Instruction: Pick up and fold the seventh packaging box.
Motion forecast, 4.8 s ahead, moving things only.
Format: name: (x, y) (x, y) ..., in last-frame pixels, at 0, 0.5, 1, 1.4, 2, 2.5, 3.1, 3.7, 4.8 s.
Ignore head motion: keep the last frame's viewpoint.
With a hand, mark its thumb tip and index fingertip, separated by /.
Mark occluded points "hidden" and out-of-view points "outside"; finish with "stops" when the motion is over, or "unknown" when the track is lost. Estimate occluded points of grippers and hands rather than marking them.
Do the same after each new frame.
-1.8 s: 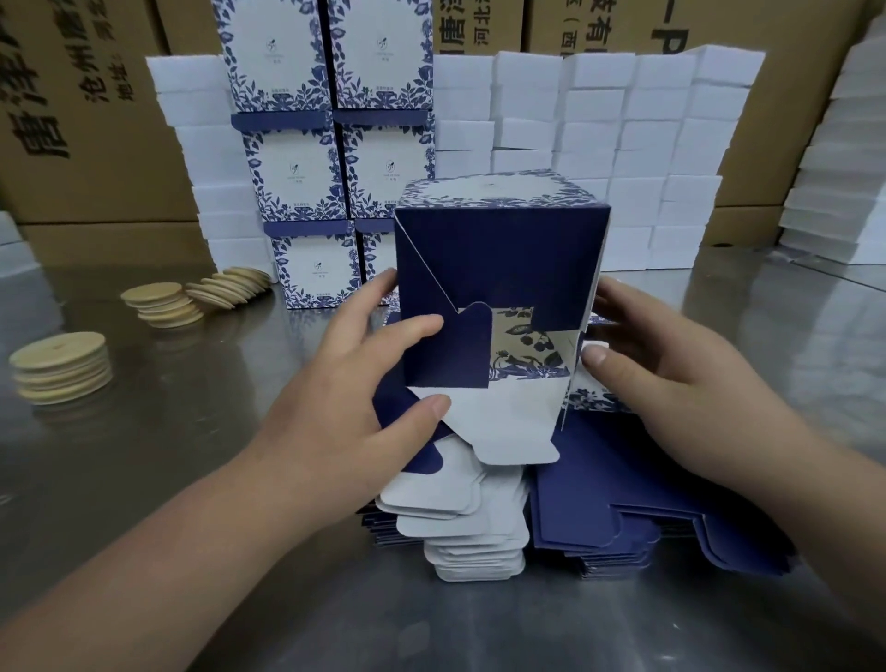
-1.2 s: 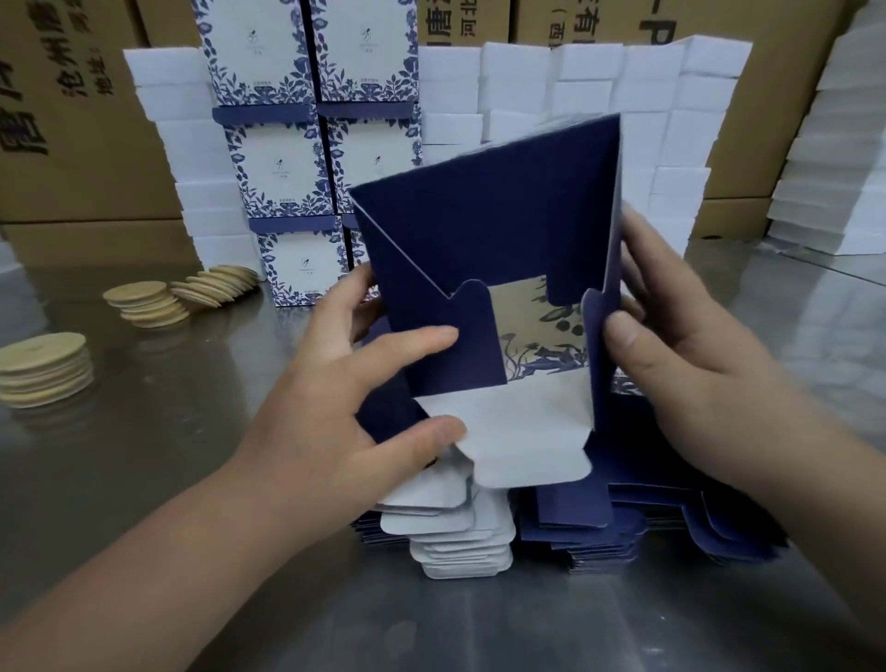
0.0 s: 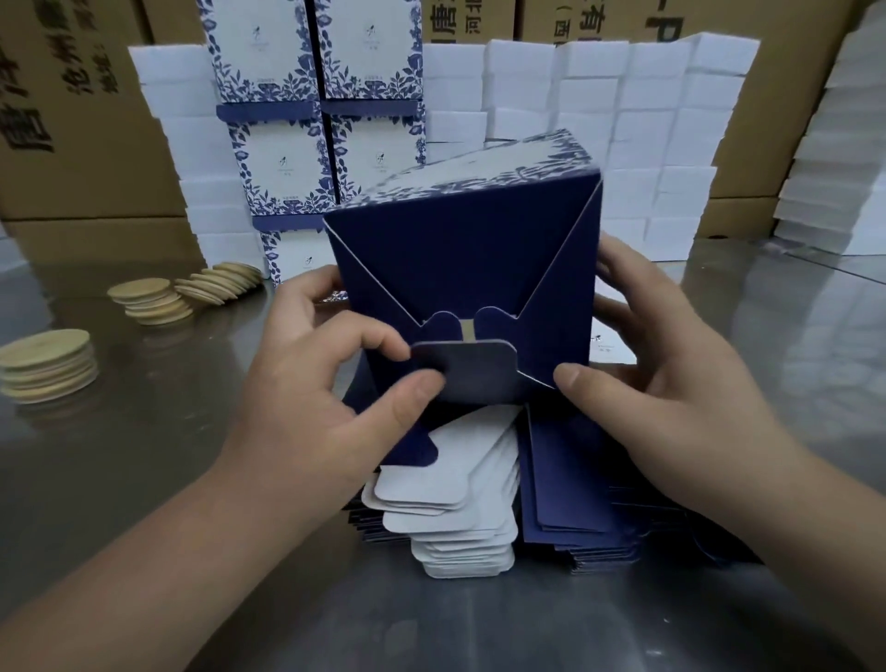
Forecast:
navy and white floral packaging box: (468, 274) (495, 296) (488, 309) (493, 309) (496, 307) (497, 307) (493, 307) (502, 309) (495, 310)
left hand: (431, 378)/(417, 369) (459, 364)/(389, 374) (477, 364)/(368, 215) (476, 375)/(408, 213) (478, 366)/(420, 236) (473, 366)/(393, 234) (479, 377)/(404, 231) (483, 356)/(412, 259) (452, 363)/(416, 269)
right hand: (555, 373)/(568, 218) (525, 348)/(556, 237) (510, 358)/(543, 243) (505, 364)/(523, 277) (502, 374)/(532, 280) (498, 372)/(533, 277) (529, 348)/(521, 295) (511, 352)/(540, 284) (514, 374)/(551, 259)

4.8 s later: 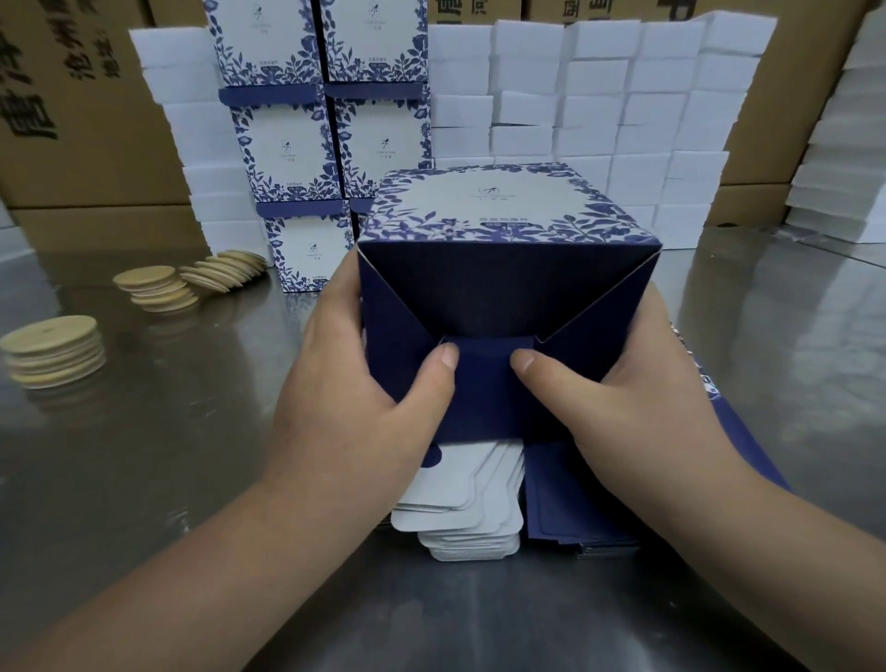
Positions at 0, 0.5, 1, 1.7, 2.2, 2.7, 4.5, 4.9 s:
navy and white floral packaging box: (503, 291) (508, 260) (515, 223) (499, 315) (495, 323) (485, 322) (482, 325) (486, 318)

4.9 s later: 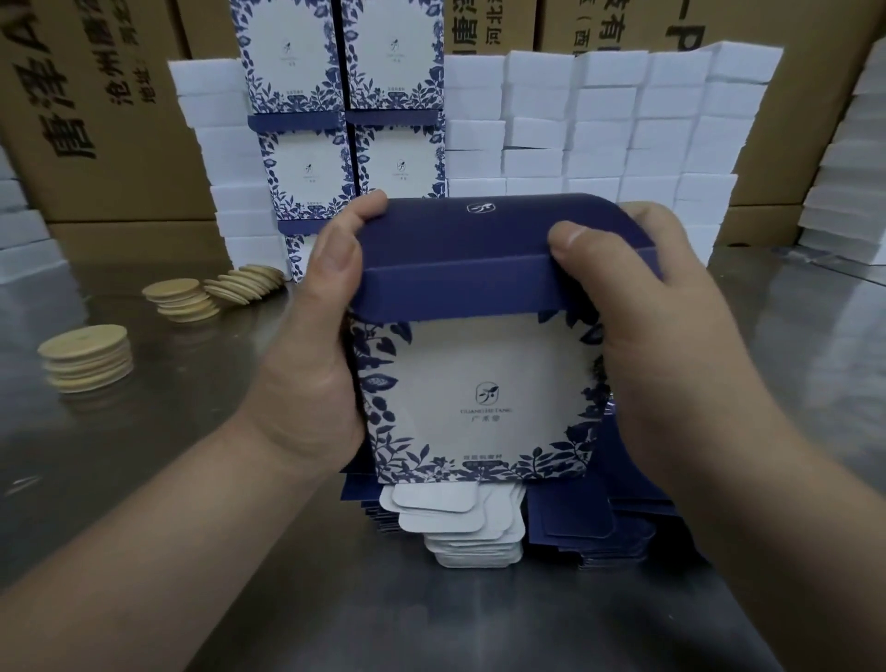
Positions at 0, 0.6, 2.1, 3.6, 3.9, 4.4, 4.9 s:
navy and white floral packaging box: (491, 337) (439, 321) (377, 319) (388, 311) stops
left hand: (355, 220)/(407, 194) (335, 248)/(354, 201) (236, 248)/(254, 198) (340, 254)/(331, 227) (355, 256)/(343, 220) (363, 260)/(354, 205) (382, 250)/(379, 209)
right hand: (565, 235)/(554, 228) (475, 289)/(489, 170) (429, 222)/(411, 192) (404, 263)/(409, 231) (401, 259)/(407, 231) (420, 248)/(406, 228) (386, 250)/(388, 239)

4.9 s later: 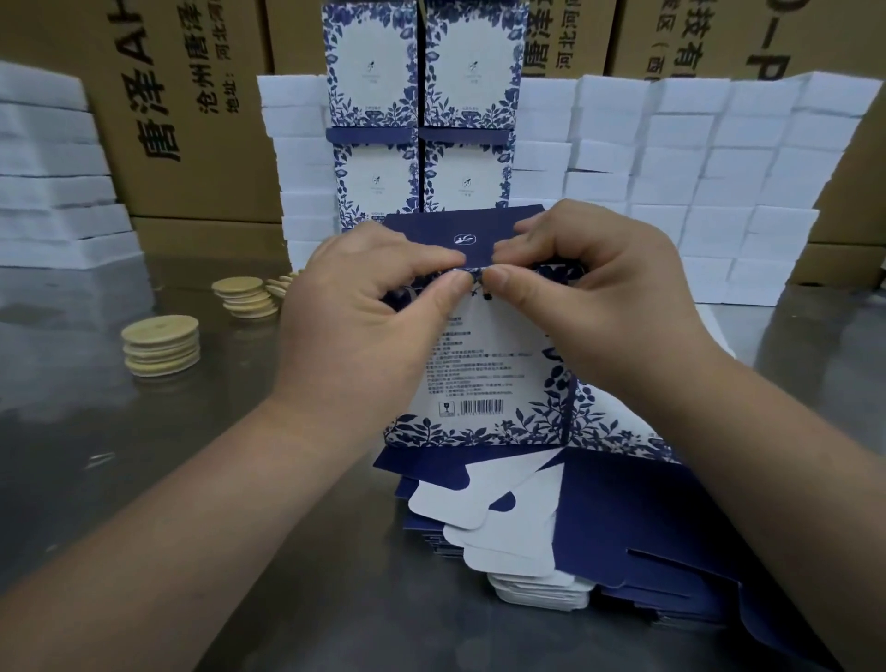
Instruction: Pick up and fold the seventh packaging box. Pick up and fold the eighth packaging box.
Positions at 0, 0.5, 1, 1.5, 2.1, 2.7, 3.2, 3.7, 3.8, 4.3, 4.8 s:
navy and white floral packaging box: (473, 333) (474, 328) (474, 305) (466, 306) (438, 295) (441, 297) (457, 287) (622, 118) (634, 122) (578, 229) (559, 264)
left hand: (474, 267)/(479, 228) (417, 259)/(428, 230) (434, 287)/(407, 214) (448, 303)/(384, 204) (319, 252)/(381, 238) (398, 293)/(371, 246) (381, 287)/(358, 260) (432, 362)/(456, 357) (432, 367)/(454, 362) (435, 367)/(460, 367) (444, 377)/(466, 363)
right hand: (478, 268)/(486, 258) (517, 269)/(511, 238) (603, 207)/(585, 193) (544, 268)/(537, 242) (537, 271)/(540, 231) (463, 362)/(538, 212) (474, 338)/(532, 207) (609, 126)/(691, 141) (603, 125)/(707, 141) (526, 236)/(636, 221) (559, 301)/(540, 287)

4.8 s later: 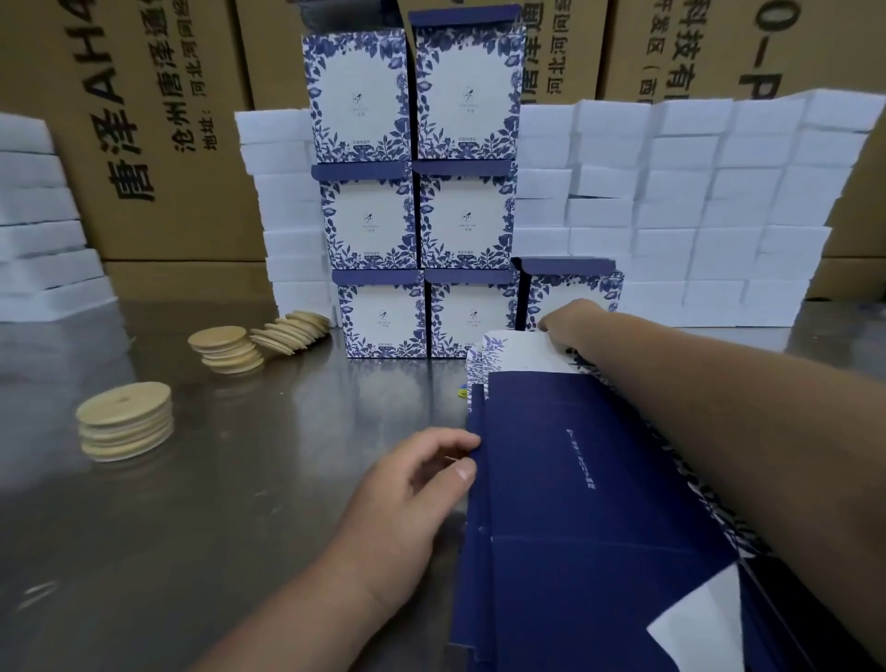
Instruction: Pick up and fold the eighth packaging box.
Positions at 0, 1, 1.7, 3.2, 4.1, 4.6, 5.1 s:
navy and white floral packaging box: (570, 298) (588, 306) (588, 306) (588, 306) (588, 306) hidden hidden
navy and white floral packaging box: (644, 492) (644, 492) (695, 494) (508, 446) (541, 411) (521, 375) (584, 435)
stack of flat navy box blanks: (685, 610) (685, 610) (694, 627) (527, 573) (597, 665) stops
left hand: (470, 465)/(492, 440) (490, 461)/(491, 441) (443, 426)/(472, 418) (311, 387)/(348, 383) (333, 358)/(375, 334) (358, 377)/(410, 373) (397, 415)/(437, 439)
right hand: (575, 339)/(551, 322) (610, 280)/(605, 280) (784, 428)/(745, 444) (656, 395)/(622, 392) (712, 336)/(640, 334) (651, 279)/(595, 249) (652, 269)/(604, 243)

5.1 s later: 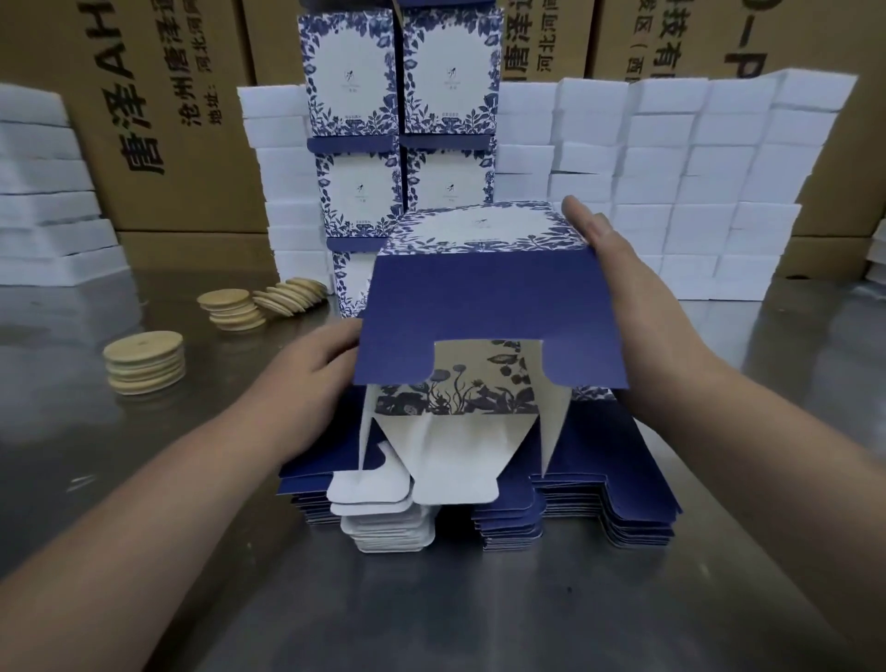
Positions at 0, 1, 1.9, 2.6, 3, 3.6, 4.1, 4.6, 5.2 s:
navy and white floral packaging box: (485, 333) (468, 336) (464, 324) (455, 318) (463, 316) (464, 315) (472, 313) stops
left hand: (364, 339)/(396, 359) (399, 311)/(384, 229) (383, 326)/(397, 235) (367, 312)/(383, 222) (374, 319)/(373, 223) (414, 331)/(360, 208) (417, 329)/(401, 291) (374, 307)/(413, 263) (378, 312)/(412, 278)
right hand: (558, 217)/(529, 199) (534, 282)/(525, 198) (509, 301)/(546, 194) (502, 348)/(551, 188) (558, 323)/(547, 211) (566, 325)/(545, 217) (571, 324)/(550, 214) (581, 317)/(563, 212) (572, 323)/(554, 213)

